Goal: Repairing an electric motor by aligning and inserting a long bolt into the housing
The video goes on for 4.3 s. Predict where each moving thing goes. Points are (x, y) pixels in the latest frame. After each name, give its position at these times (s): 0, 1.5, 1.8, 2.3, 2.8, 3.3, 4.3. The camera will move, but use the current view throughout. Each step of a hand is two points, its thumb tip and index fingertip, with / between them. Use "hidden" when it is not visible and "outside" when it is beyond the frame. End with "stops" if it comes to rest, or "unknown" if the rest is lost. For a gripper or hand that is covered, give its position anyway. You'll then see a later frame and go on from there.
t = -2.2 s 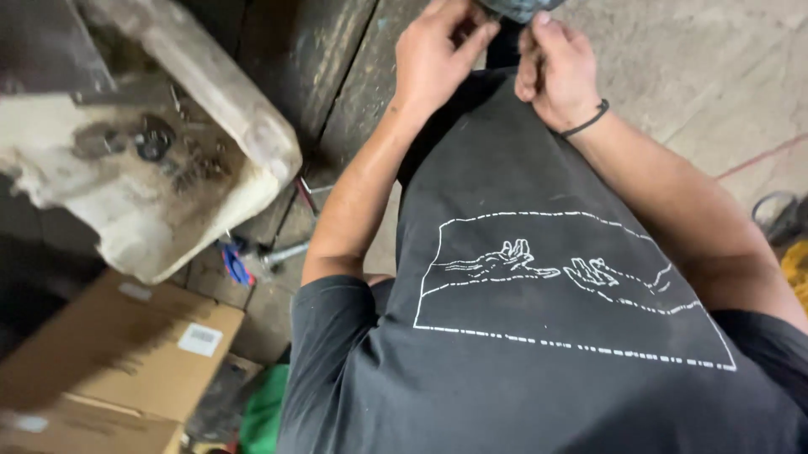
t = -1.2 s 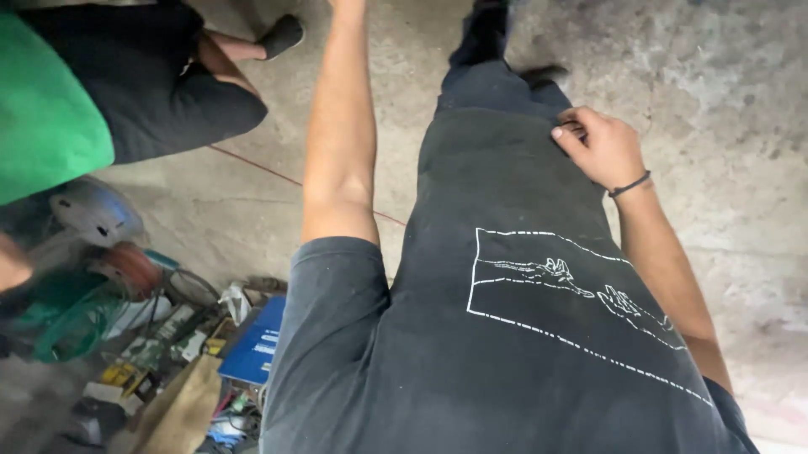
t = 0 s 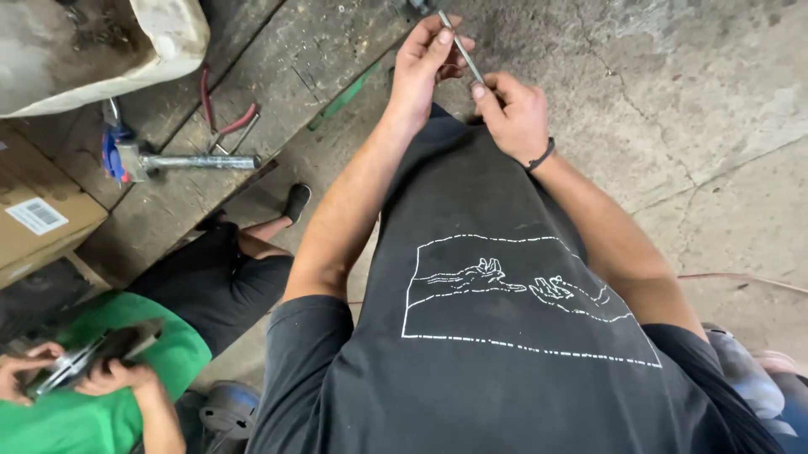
left hand: (449, 34)/(456, 25) (443, 24)/(452, 21) (442, 23)/(442, 30) (453, 39)/(470, 39) (453, 35)/(461, 40) (460, 46)/(468, 54) (458, 33)/(468, 48)
right hand: (480, 85)/(480, 91) (465, 81)/(476, 70) (478, 70)/(469, 83) (490, 53)/(472, 75) (478, 81)/(471, 96) (471, 93)/(493, 77) (492, 66)/(480, 95)

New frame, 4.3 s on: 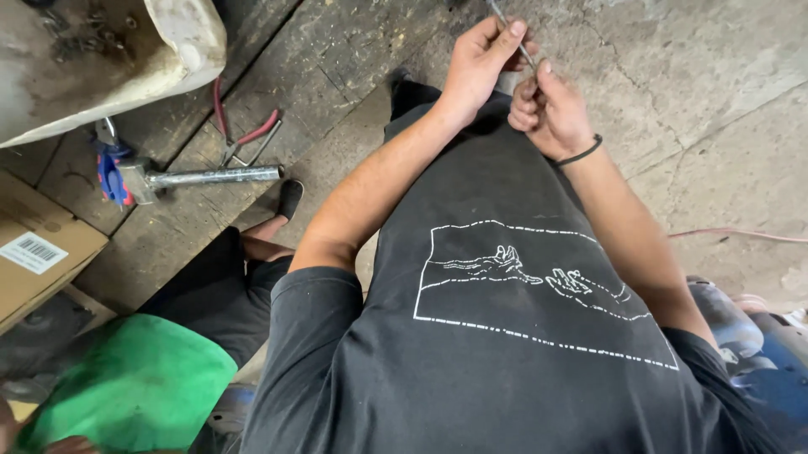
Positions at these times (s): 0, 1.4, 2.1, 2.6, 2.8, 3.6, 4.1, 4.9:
long L-shaped steel hex key: (521, 48) (521, 44) (570, 37) outside outside outside outside outside
left hand: (517, 30)/(521, 44) (511, 17)/(520, 30) (555, 2)/(569, 18) outside outside outside outside outside
right hand: (543, 62)/(527, 92) (547, 62)/(525, 93) (572, 72)/(554, 79) (630, 17)/(617, 17) (627, 26)/(624, 14) (628, 8)/(598, 27) (603, 24)/outside (629, 14)/(607, 64)

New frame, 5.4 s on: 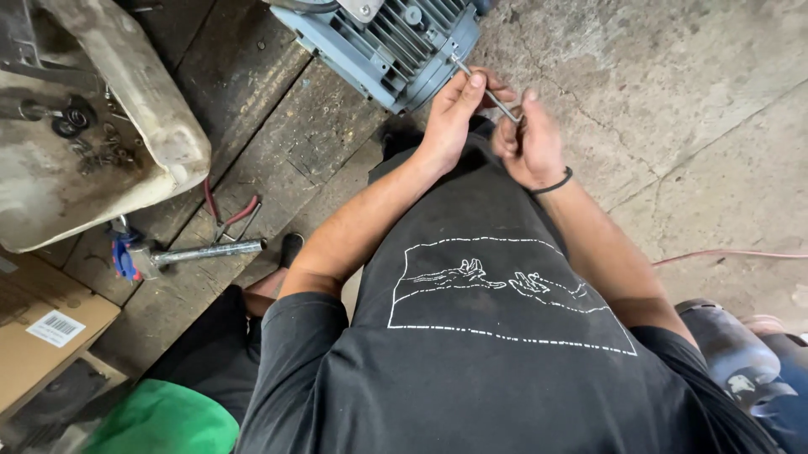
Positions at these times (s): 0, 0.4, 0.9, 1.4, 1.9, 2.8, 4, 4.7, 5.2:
long L-shaped steel hex key: (489, 93) (487, 99) (489, 96) (481, 91) (480, 96) (479, 88) (507, 62) (499, 54) (504, 61)
left hand: (480, 79)/(494, 85) (474, 78)/(490, 83) (474, 78)/(493, 87) (474, 76)/(490, 81) (473, 78)/(495, 87) (483, 68)/(504, 80) (485, 38)/(499, 37) (502, 39)/(518, 38) (502, 45)/(524, 40)
right hand: (534, 92)/(512, 132) (498, 136)/(517, 115) (516, 110)/(505, 159) (480, 124)/(505, 109) (497, 102)/(500, 145) (497, 86)/(495, 128) (522, 85)/(518, 72) (528, 56)/(512, 87) (521, 62)/(517, 88)

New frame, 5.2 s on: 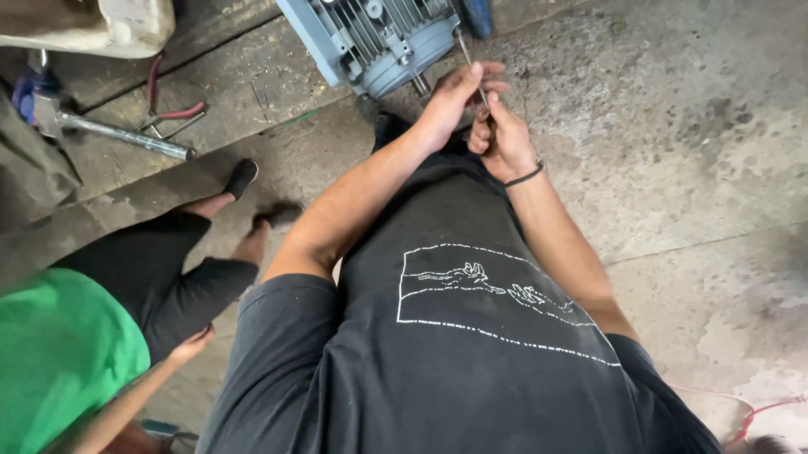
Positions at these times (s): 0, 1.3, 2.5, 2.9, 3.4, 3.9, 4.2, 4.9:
left hand: (480, 65)/(501, 73) (480, 66)/(495, 73) (480, 76)/(496, 85) (479, 78)/(490, 86) (476, 73)/(486, 86) (477, 64)/(482, 82) (478, 60)/(486, 79) (473, 56)/(481, 75)
right hand: (493, 93)/(482, 115) (494, 110)/(493, 107) (507, 89)/(489, 111) (483, 110)/(483, 121) (466, 131)/(492, 108) (501, 95)/(485, 108) (478, 111)/(497, 114) (487, 106)/(475, 127)

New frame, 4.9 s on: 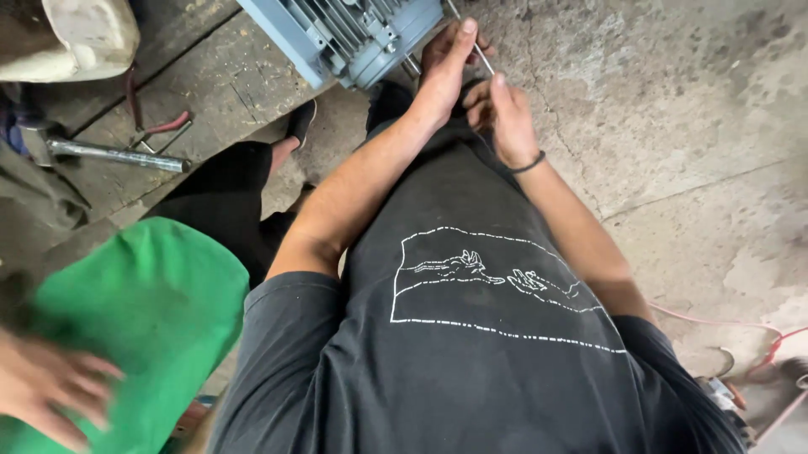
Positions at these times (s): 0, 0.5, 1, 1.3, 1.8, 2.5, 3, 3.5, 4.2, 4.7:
long L-shaped steel hex key: (473, 43) (478, 43) (480, 43) (482, 41) (481, 51) (421, 81) (416, 82) (421, 82) (417, 78) (415, 76)
left hand: (471, 22)/(481, 41) (475, 20)/(483, 40) (475, 18)/(483, 40) (474, 19)/(484, 40) (481, 38)/(502, 45) (403, 70)/(435, 61) (398, 63)/(435, 67) (400, 67)/(426, 87) (405, 61)/(430, 74) (404, 63)/(429, 75)
right hand: (491, 76)/(479, 100) (477, 93)/(490, 54) (528, 48)/(484, 87) (523, 42)/(504, 66) (509, 72)/(499, 90) (449, 116)/(455, 111) (431, 118)/(441, 108) (439, 94)/(444, 137) (408, 100)/(454, 103) (415, 97)/(441, 118)

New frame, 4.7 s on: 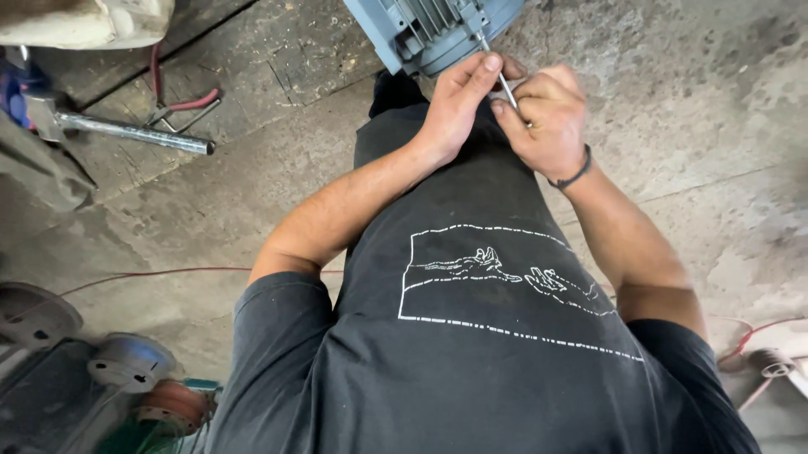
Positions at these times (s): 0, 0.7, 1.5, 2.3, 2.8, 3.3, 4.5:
long L-shaped steel hex key: (500, 76) (446, 103) (434, 96) (450, 112) (469, 57) (466, 55) (476, 77)
left hand: (497, 63)/(517, 76) (435, 88)/(450, 82) (417, 74)/(433, 79) (439, 94)/(441, 101) (439, 50)/(437, 46) (449, 40)/(444, 35) (453, 49)/(451, 50)
right hand: (496, 98)/(517, 120) (455, 131)/(470, 129) (433, 107)/(461, 134) (457, 128)/(474, 136) (489, 84)/(491, 90) (484, 84)/(487, 88) (483, 75)/(470, 76)

